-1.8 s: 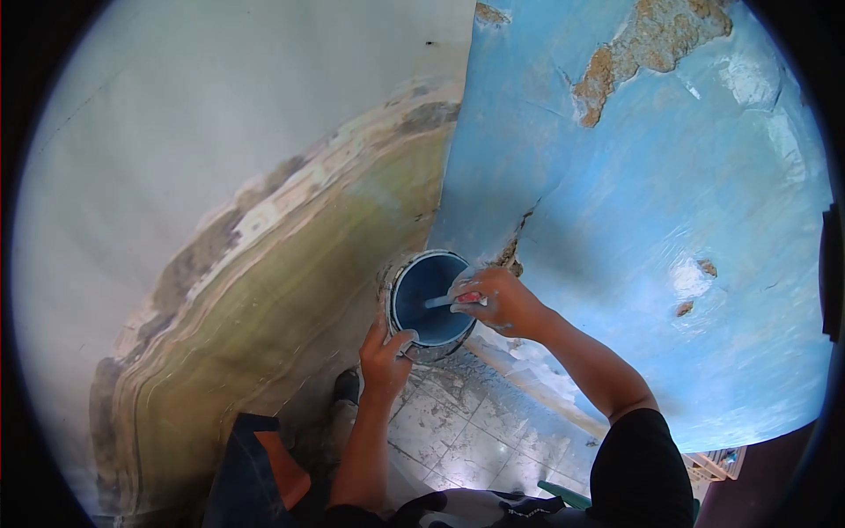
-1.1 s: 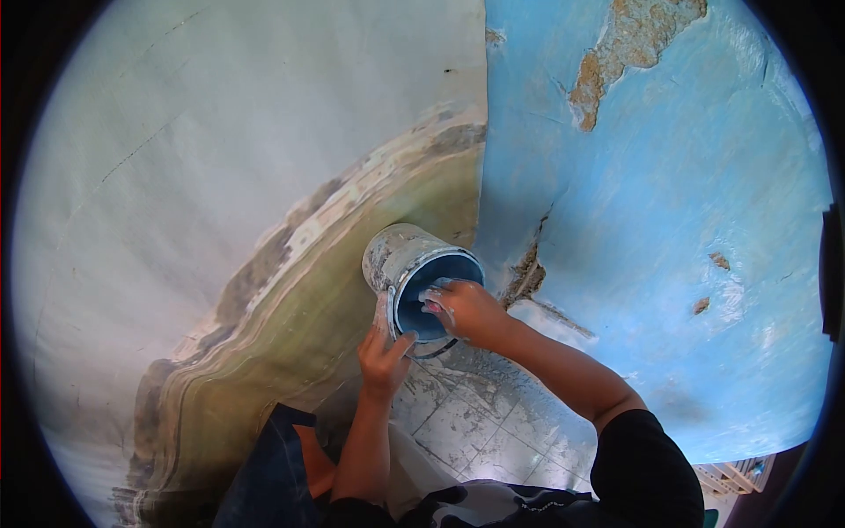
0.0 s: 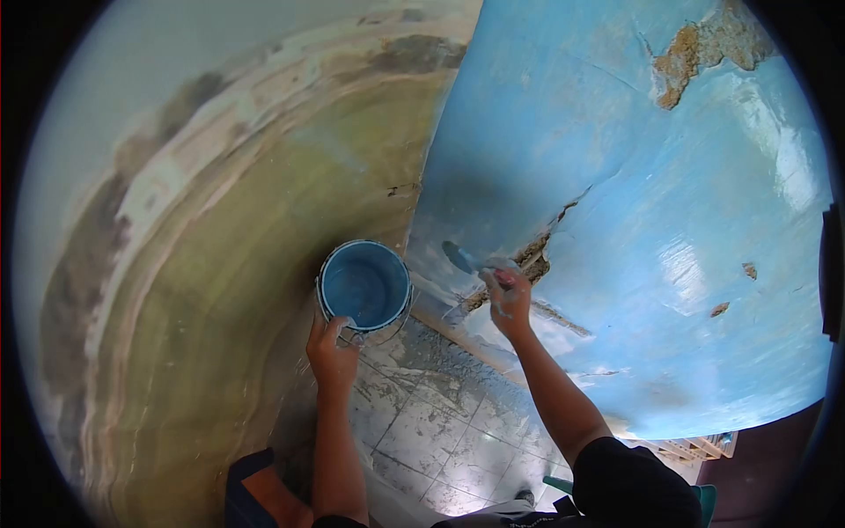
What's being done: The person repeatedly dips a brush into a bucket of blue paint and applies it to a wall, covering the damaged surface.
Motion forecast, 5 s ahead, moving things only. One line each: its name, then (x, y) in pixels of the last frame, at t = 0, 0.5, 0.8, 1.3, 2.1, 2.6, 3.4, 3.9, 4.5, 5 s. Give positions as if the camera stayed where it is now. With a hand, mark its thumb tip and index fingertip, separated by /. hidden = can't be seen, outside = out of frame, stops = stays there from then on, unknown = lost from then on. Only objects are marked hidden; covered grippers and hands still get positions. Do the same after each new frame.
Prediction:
small paint-stained bucket: (363, 288) (370, 299) (372, 302) (372, 301) (377, 301) (371, 304) (373, 305) (370, 300) (368, 298) (362, 301)
paintbrush with red-tipped handle: (475, 265) (440, 276) (442, 263) (443, 282) (462, 267) (439, 277) (463, 266) (484, 253) (439, 265) (429, 248)
left hand: (356, 340)/(346, 322) (361, 341)/(354, 326) (361, 344)/(357, 327) (362, 342)/(358, 325) (367, 338)/(364, 324) (360, 342)/(357, 327) (361, 341)/(361, 327) (359, 337)/(357, 322) (358, 338)/(356, 322) (352, 341)/(350, 325)
right hand: (487, 276)/(488, 267) (443, 294)/(441, 286) (441, 283)/(434, 274) (441, 299)/(436, 290) (465, 295)/(457, 284) (442, 285)/(436, 272) (466, 275)/(463, 267) (483, 271)/(478, 269) (442, 280)/(436, 272) (429, 269)/(423, 263)

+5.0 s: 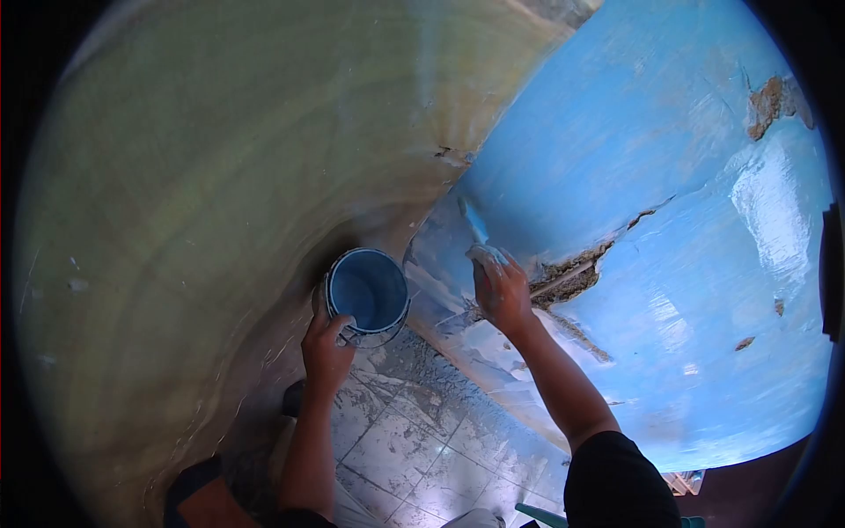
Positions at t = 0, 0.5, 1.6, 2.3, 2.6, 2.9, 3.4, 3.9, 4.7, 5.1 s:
paintbrush with red-tipped handle: (481, 234) (512, 200) (468, 212) (462, 229) (532, 174) (453, 233) (418, 278) (371, 308) (455, 269) (436, 255)
left hand: (347, 343)/(347, 322) (348, 338)/(346, 317) (350, 332)/(348, 312) (359, 330)/(358, 307) (355, 327)/(353, 306) (359, 328)/(356, 308) (349, 337)/(348, 324) (345, 344)/(345, 332) stops
right hand: (475, 262)/(471, 252) (507, 222)/(509, 207) (466, 226)/(466, 212) (468, 239)/(466, 224) (529, 199)/(530, 184) (467, 245)/(463, 233) (444, 269)/(444, 265) (374, 316)/(365, 306) (472, 273)/(474, 272) (433, 275)/(431, 265)

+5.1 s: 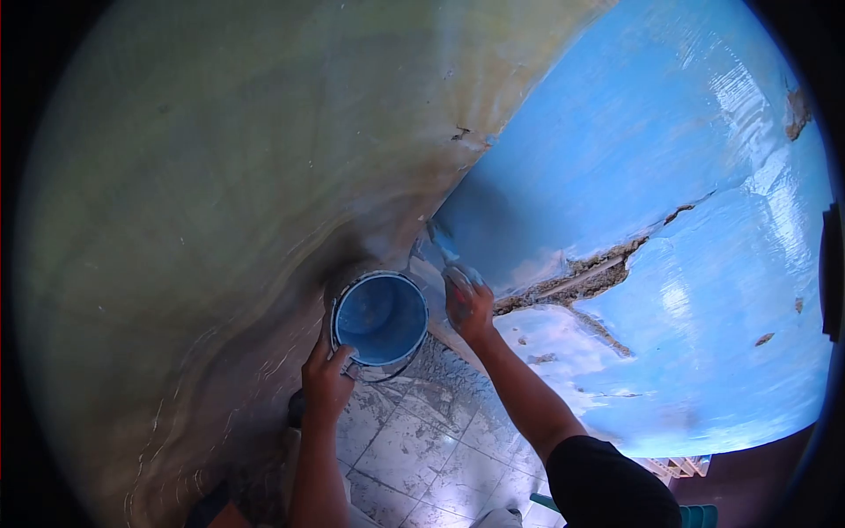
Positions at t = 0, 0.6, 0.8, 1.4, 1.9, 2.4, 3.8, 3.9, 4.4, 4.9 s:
small paint-stained bucket: (379, 317) (369, 323) (364, 316) (369, 323) (368, 324) (383, 325) (391, 332) (392, 333) (391, 338) (408, 341)
paintbrush with red-tipped handle: (448, 256) (438, 275) (429, 271) (440, 282) (433, 281) (441, 293) (460, 306) (468, 302) (488, 296) (501, 302)
left hand: (352, 365)/(349, 351) (347, 368)/(348, 348) (343, 362)/(343, 340) (346, 368)/(348, 349) (348, 366)/(350, 346) (362, 365)/(365, 343) (374, 367)/(375, 347) (373, 372)/(373, 350) (374, 374)/(372, 357) (389, 375)/(389, 357)
right hand: (445, 279)/(444, 269) (442, 290)/(441, 281) (430, 294)/(425, 284) (430, 310)/(429, 297) (428, 307)/(427, 291) (438, 319)/(437, 305) (452, 333)/(447, 317) (457, 333)/(452, 317) (476, 332)/(472, 317) (486, 337)/(487, 320)

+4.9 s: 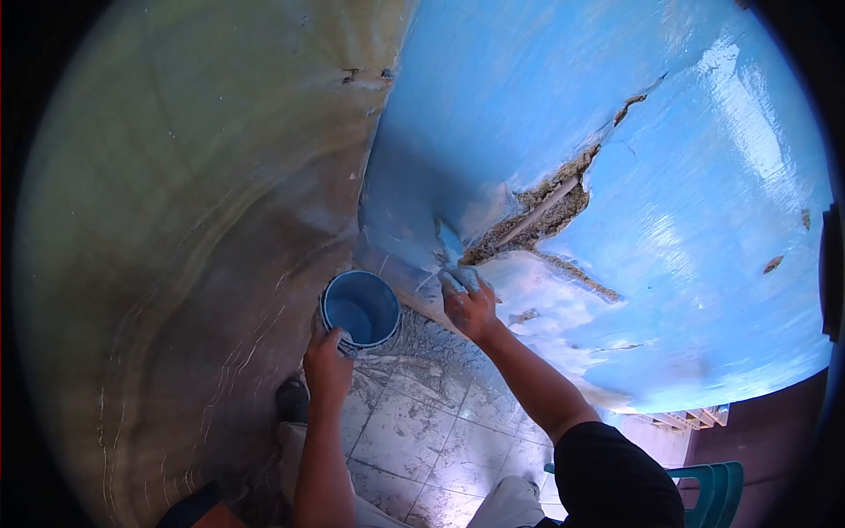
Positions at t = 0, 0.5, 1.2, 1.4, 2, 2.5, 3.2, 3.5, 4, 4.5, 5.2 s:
small paint-stained bucket: (359, 310) (391, 321) (533, 275) (674, 256) hidden hidden hidden hidden hidden hidden hidden
paintbrush with red-tipped handle: (452, 253) (517, 195) (753, 147) hidden hidden hidden hidden hidden hidden hidden hidden
left hand: (344, 349)/(341, 329) (371, 371)/(368, 347) (469, 392)/(481, 342) (638, 409)/(681, 360) unknown
right hand: (442, 295)/(436, 275) (501, 265)/(497, 237) (764, 189)/(777, 176) unknown

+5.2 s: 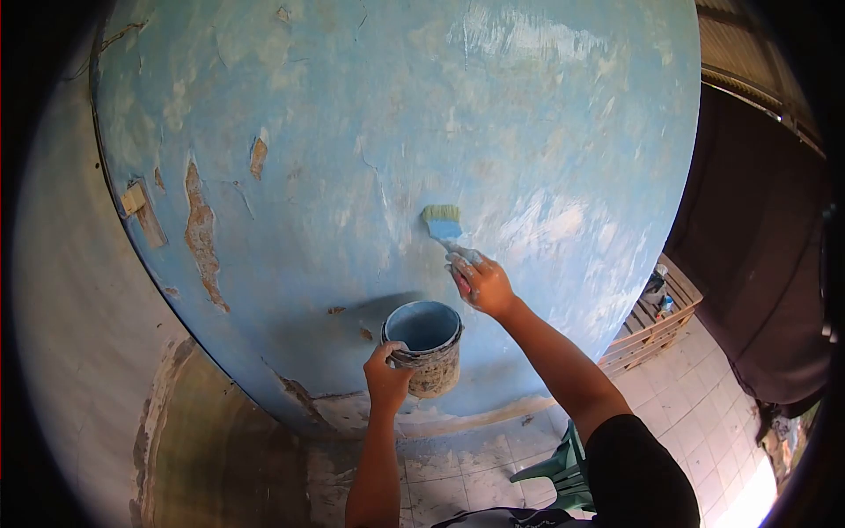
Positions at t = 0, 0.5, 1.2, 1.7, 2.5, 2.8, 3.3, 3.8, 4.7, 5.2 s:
small paint-stained bucket: (424, 346) (449, 338) (477, 316) (471, 324) (445, 320) (442, 321) (441, 324) (443, 326) (537, 297) (588, 291)
paintbrush with red-tipped handle: (450, 240) (494, 222) (547, 198) (504, 235) (470, 263) (471, 265) (469, 274) (475, 257) (561, 285) (590, 298)
left hand: (412, 363)/(403, 345) (436, 355)/(429, 339) (464, 341)/(458, 323) (454, 348)/(450, 327) (427, 349)/(421, 327) (425, 351)/(420, 328) (431, 356)/(422, 333) (436, 358)/(426, 343) (533, 337)/(535, 323) (576, 323)/(582, 311)
right hand: (454, 273)/(449, 257) (497, 249)/(496, 236) (550, 222)/(551, 208) (515, 259)/(510, 243) (480, 283)/(473, 272) (480, 283)/(475, 269) (478, 297)/(468, 283) (487, 272)/(479, 258) (574, 297)/(565, 290) (600, 299)/(592, 298)

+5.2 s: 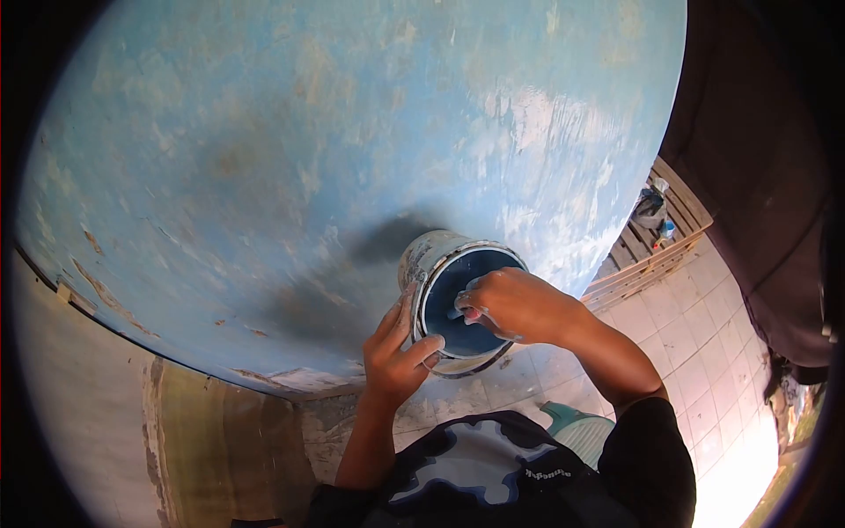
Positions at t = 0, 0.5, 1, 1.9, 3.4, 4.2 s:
small paint-stained bucket: (462, 296) (517, 265) (578, 232) (554, 194) (565, 184) (560, 191)
paintbrush with red-tipped handle: (461, 312) (512, 287) (600, 239) (639, 37) outside outside
left hand: (437, 350)/(435, 342) (481, 314)/(483, 304) (535, 284)/(535, 262) (519, 227)/(510, 192) (537, 220)/(520, 182) (530, 223)/(511, 189)
right hand: (481, 313)/(465, 310) (533, 299)/(522, 296) (620, 276)/(614, 245) (675, 50)/(670, 48) (685, 4)/outside outside

